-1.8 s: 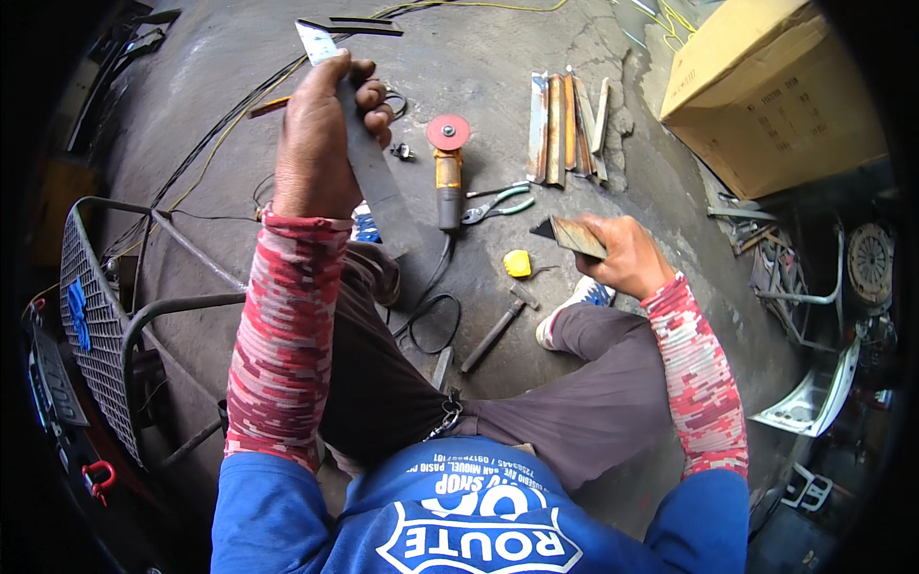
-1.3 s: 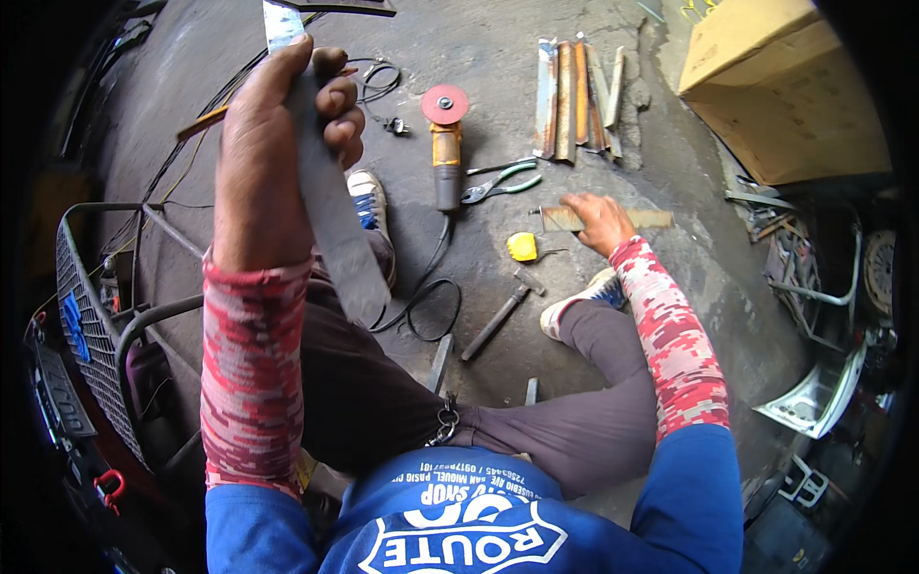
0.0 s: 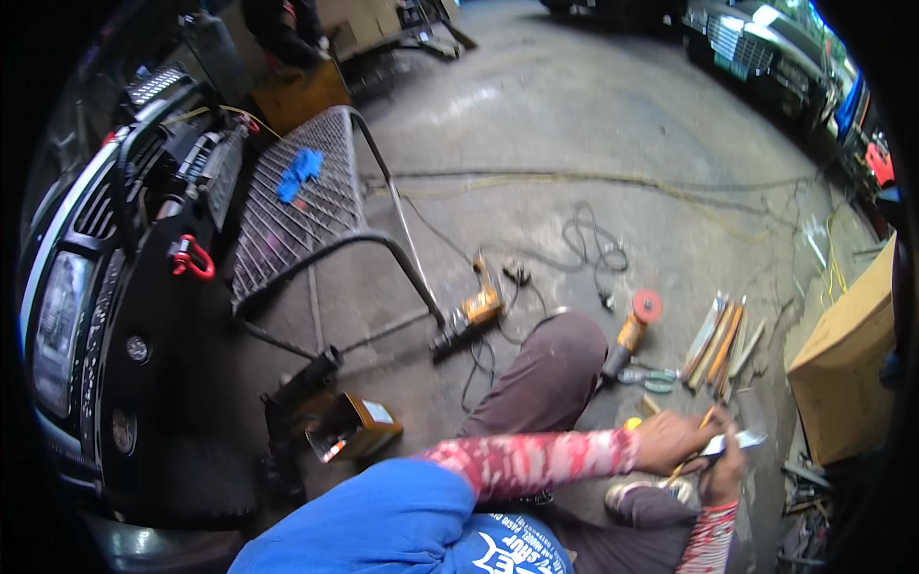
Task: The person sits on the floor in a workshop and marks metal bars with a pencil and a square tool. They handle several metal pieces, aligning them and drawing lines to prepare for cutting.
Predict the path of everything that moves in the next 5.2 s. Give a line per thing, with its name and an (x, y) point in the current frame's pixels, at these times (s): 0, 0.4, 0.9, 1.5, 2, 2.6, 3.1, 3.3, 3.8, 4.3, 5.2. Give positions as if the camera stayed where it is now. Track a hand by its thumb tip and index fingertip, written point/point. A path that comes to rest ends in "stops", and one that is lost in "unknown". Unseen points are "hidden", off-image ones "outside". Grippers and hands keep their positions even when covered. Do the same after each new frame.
steel try square: (722, 445) (722, 442) (765, 411) (725, 453) (739, 459) (742, 455) (743, 491) (738, 507) (741, 508) (740, 511) (742, 489)
yellow pencil: (699, 433) (635, 453) (651, 457) (703, 442) (746, 433) (755, 428) (751, 468) (749, 483) (751, 487) (752, 495) (750, 470)
left hand: (705, 459)/(716, 425) (656, 450)/(666, 426) (660, 463)/(671, 448) (686, 458)/(684, 448) (641, 384)/(637, 353) (608, 392)/(613, 348) (602, 383)/(614, 356) (634, 361)/(633, 354) (644, 363)/(641, 358) (633, 356)/(633, 351) (661, 470)/(675, 460)
right hand: (742, 419)/(716, 404) (748, 411)/(732, 400) (784, 416)/(764, 410) (740, 426)/(720, 418) (786, 411)/(771, 421) (793, 406)/(777, 419) (795, 457)/(784, 449) (790, 474)/(779, 466) (792, 481)/(782, 473) (791, 484)/(779, 476) (790, 452)/(778, 448)

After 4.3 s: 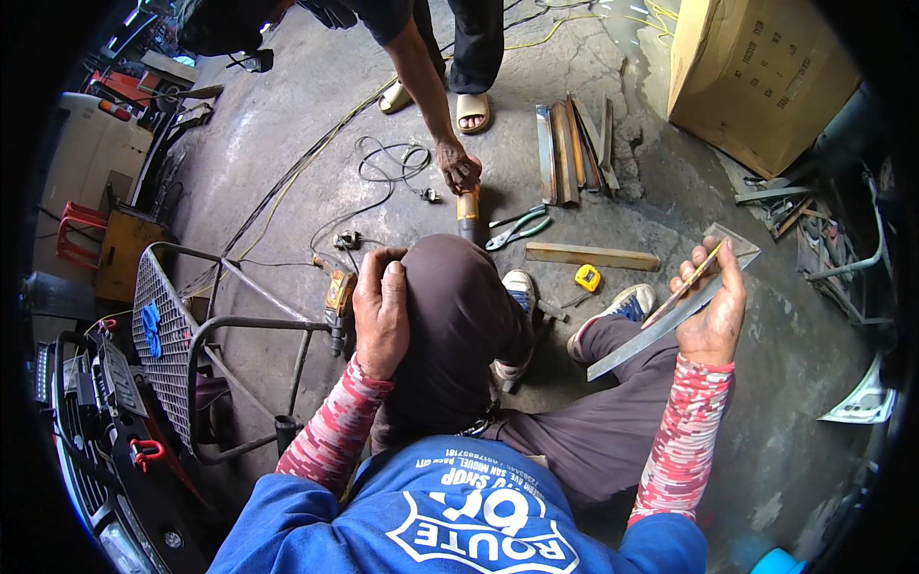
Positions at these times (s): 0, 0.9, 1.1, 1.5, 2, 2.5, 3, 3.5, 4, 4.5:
steel try square: (686, 309) (675, 279) (664, 275) (630, 253) (659, 277) (650, 265) (660, 285) (645, 255) (657, 212) (610, 205)
yellow pencil: (686, 283) (667, 254) (664, 250) (627, 226) (660, 253) (657, 242) (660, 269) (649, 249) (644, 204) (598, 176)
left hand: (394, 263)/(402, 254) (483, 358)/(488, 338) (450, 334)/(457, 317) (423, 297)/(424, 288) (315, 280)/(319, 271) (365, 287)/(367, 291) (378, 233)/(378, 232) (340, 218)/(335, 209) (512, 153)/(514, 147) (591, 210)/(597, 211)
right hand: (731, 241)/(707, 240) (701, 204)/(682, 211) (694, 197)/(676, 204) (651, 167)/(634, 177) (683, 195)/(667, 204) (668, 187)/(658, 200) (674, 216)/(664, 230) (667, 195)/(654, 210) (674, 155)/(655, 156) (620, 136)/(592, 139)

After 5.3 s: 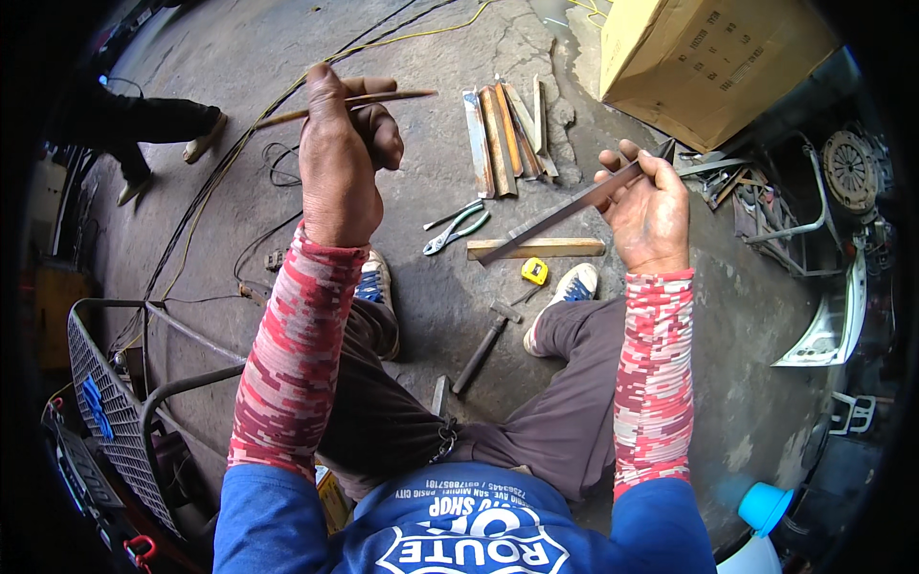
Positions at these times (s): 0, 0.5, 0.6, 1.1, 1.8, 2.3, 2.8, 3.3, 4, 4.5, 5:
steel try square: (589, 198) (536, 185) (535, 174) (275, 222) (281, 173) (267, 185) (262, 217) (317, 208) (167, 407) (185, 401) (199, 389)
yellow pencil: (345, 105) (481, 171) (493, 177) (280, 226) (308, 194) (295, 203) (265, 229) (293, 197) (168, 408) (185, 401) (201, 393)
gray paint-stained angle bar: (478, 143) (478, 143) (478, 143) (478, 143) (478, 143) (485, 189) (504, 153) (634, 79) (503, 331) (490, 321) (493, 341)
left hand: (342, 72)/(393, 92) (528, 159)/(534, 179) (536, 163)/(541, 185) (257, 204)/(289, 205) (294, 188)/(312, 197) (275, 196)/(299, 203) (254, 211)/(281, 203) (281, 172)/(308, 159) (143, 404)/(159, 367) (158, 390)/(178, 359) (174, 379)/(199, 347)
right hand: (644, 150)/(623, 144) (582, 141)/(548, 134) (567, 138)/(530, 134) (524, 165)/(526, 176) (499, 163)/(501, 163) (486, 197)/(485, 210) (505, 203)/(508, 186) (707, 223)/(721, 195) (591, 326)/(592, 302) (535, 330)/(531, 283) (538, 343)/(535, 300)

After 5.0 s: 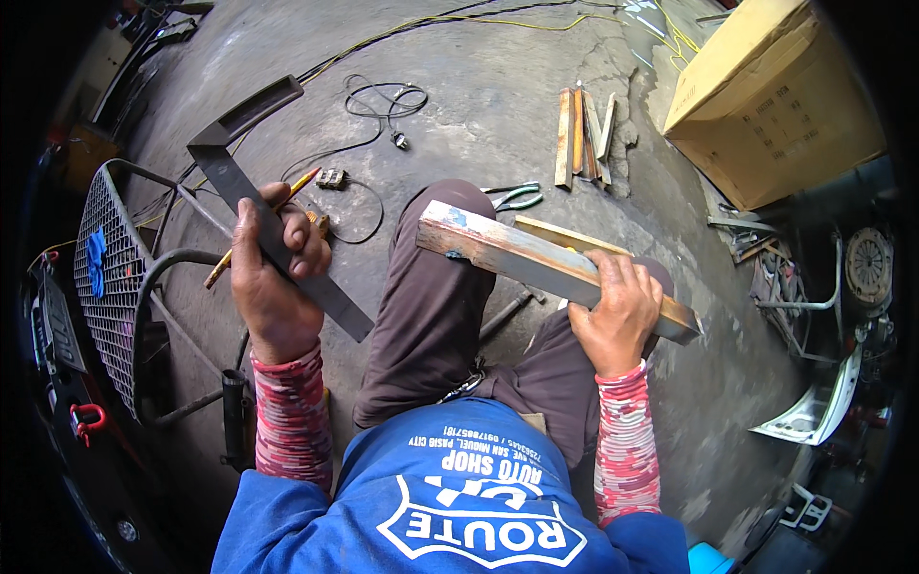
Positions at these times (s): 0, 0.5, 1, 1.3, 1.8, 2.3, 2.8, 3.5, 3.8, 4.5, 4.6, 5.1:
steel try square: (261, 222) (285, 230) (292, 234) (288, 236) (283, 239) (287, 214) (295, 212) (316, 253) (349, 262) (539, 271) (575, 241) (481, 232)
yellow pencil: (263, 227) (282, 229) (286, 231) (283, 233) (277, 236) (293, 231) (300, 225) (307, 241) (336, 249) (388, 334) (353, 330) (334, 307)
gray paint-stained angle bar: (557, 268) (562, 270) (558, 267) (558, 267) (556, 273) (571, 281) (567, 279) (556, 270) stops
left hand: (241, 202)/(283, 182) (262, 202)/(306, 189) (270, 202)/(309, 192) unknown
right hand: (580, 296)/(592, 253) (584, 298)/(597, 256) (581, 293)/(593, 249) (580, 293)/(592, 251) (587, 297)/(598, 262) (578, 292)/(593, 260) (578, 292)/(591, 260) (576, 294)/(592, 252) (563, 297)/(600, 241) (582, 339)/(591, 315) (597, 322)/(595, 304) (589, 255)/(611, 224)

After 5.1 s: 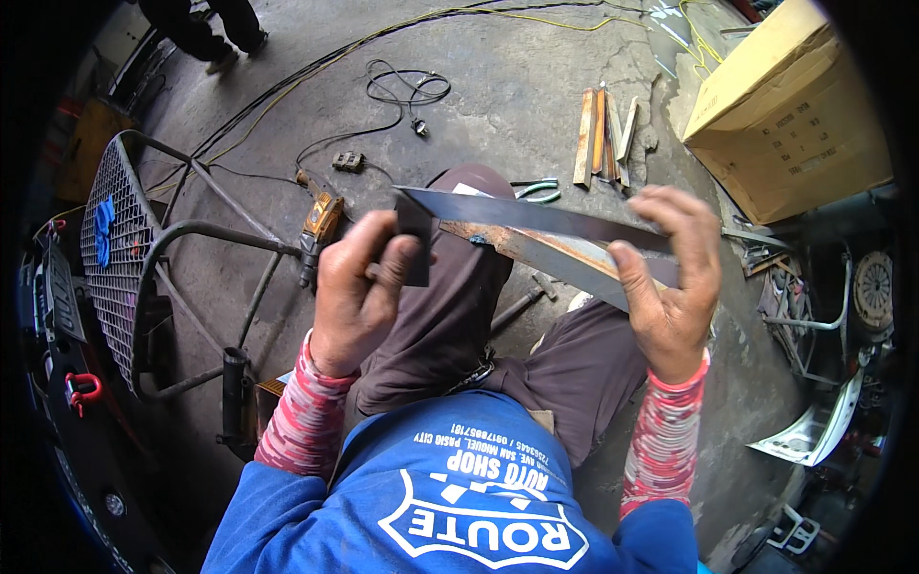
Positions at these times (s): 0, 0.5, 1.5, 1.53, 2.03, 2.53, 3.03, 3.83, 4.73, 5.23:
steel try square: (510, 215) (423, 112) (514, 219) (511, 220) (522, 220) (528, 228) (521, 224) (523, 223) (524, 231) (530, 223)
yellow pencil: (349, 283) (333, 261) (403, 267) (406, 268) (435, 270) (467, 282) (474, 274) (450, 269) (454, 270) (425, 260)
gray paint-stained angle bar: (574, 261) (574, 257) (567, 285) (569, 286) (573, 273) (573, 276) (566, 269) (569, 265) (568, 269) (568, 261)
left hand: (416, 241)/(415, 242) (343, 204)/(365, 214) (437, 263)/(443, 252) (439, 264)/(448, 258) (466, 261)/(477, 267) (486, 270)/(482, 284) (487, 263)/(487, 277) (472, 258)/(478, 264) (472, 256)/(483, 271) (432, 238)/(462, 253)
right hand: (616, 247)/(640, 218) (544, 254)/(570, 232) (508, 273)/(539, 248) (506, 270)/(538, 247) (517, 242)/(563, 238) (530, 249)/(545, 208) (495, 244)/(540, 197) (514, 233)/(553, 198) (505, 242)/(560, 213) (502, 232)/(558, 203)

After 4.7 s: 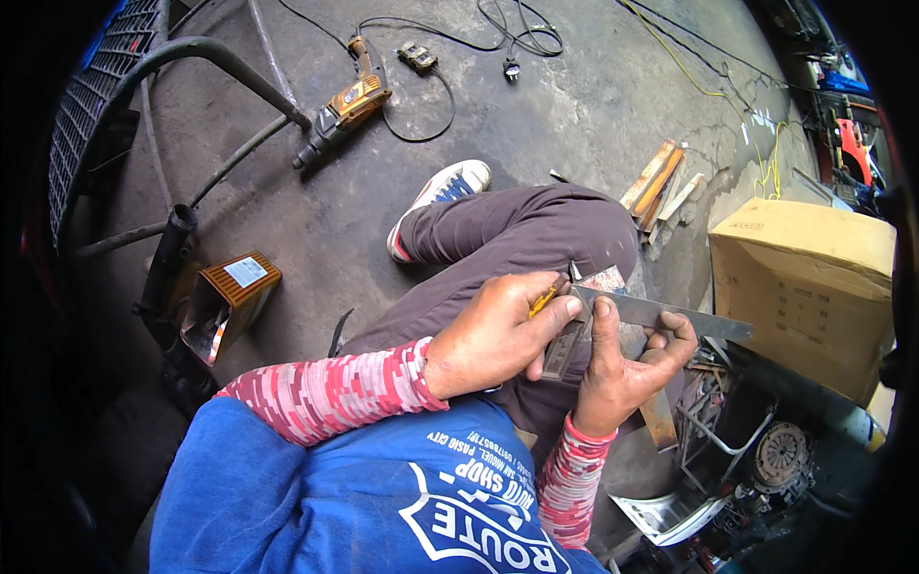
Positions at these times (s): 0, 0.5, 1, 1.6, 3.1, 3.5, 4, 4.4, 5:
steel try square: (632, 310) (634, 299) (634, 295) (634, 301) (647, 303) (649, 305) (639, 303) (639, 301) (649, 302)
yellow pencil: (543, 300) (522, 273) (530, 279) (540, 285) (554, 259) (578, 257) (569, 253) (569, 254) (577, 252)
left hand: (576, 305)/(570, 318) (555, 266)/(560, 287) (507, 218)/(529, 226) (565, 295)/(554, 297) (588, 282)/(592, 268) (610, 287)/(606, 273) (596, 281)/(596, 270) (613, 279)/(623, 264) (609, 284)/(611, 274)
right hand: (603, 301)/(662, 308) (608, 291)/(664, 297) (608, 289)/(659, 294) (602, 291)/(658, 299) (603, 288)/(654, 298) (595, 289)/(651, 296) stops

